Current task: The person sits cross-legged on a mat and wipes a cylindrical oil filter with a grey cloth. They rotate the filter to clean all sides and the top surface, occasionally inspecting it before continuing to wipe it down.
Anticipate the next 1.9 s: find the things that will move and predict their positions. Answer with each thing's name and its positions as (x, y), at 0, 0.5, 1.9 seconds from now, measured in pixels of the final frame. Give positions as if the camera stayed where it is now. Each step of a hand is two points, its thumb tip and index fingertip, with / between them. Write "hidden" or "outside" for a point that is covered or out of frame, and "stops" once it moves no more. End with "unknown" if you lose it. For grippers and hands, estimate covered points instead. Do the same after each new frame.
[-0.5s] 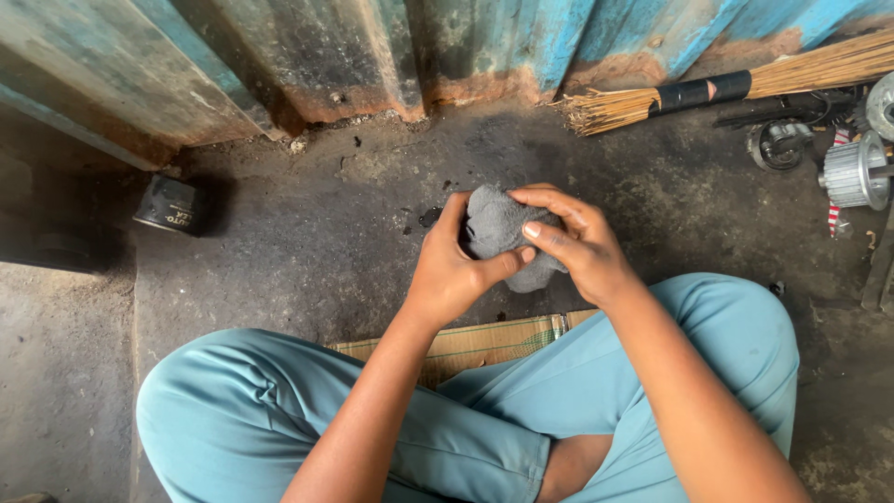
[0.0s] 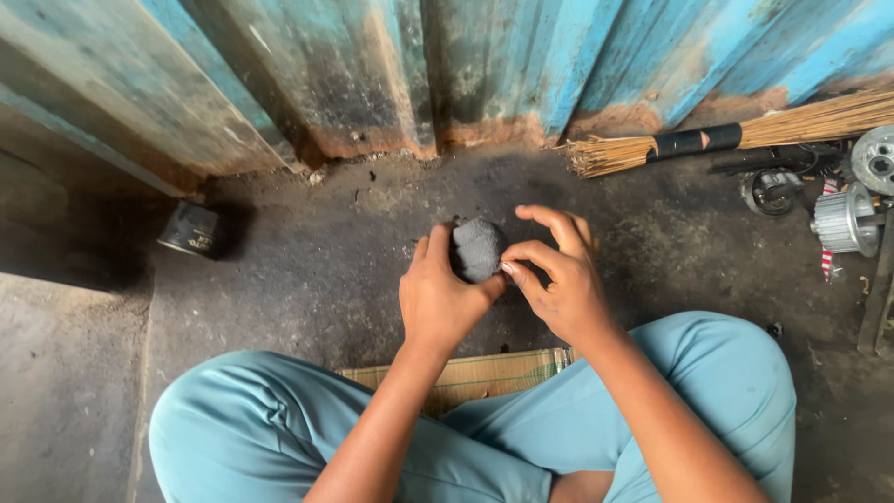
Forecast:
grey cloth: (478, 250) (530, 293) (544, 283)
black cylindrical oil filter: (467, 256) (510, 293) (530, 281)
left hand: (504, 277)/(454, 229) (539, 329)/(507, 272) (543, 284)/(525, 228)
right hand: (505, 269)/(509, 259) (542, 243)/(548, 237) (563, 233)/(530, 235)

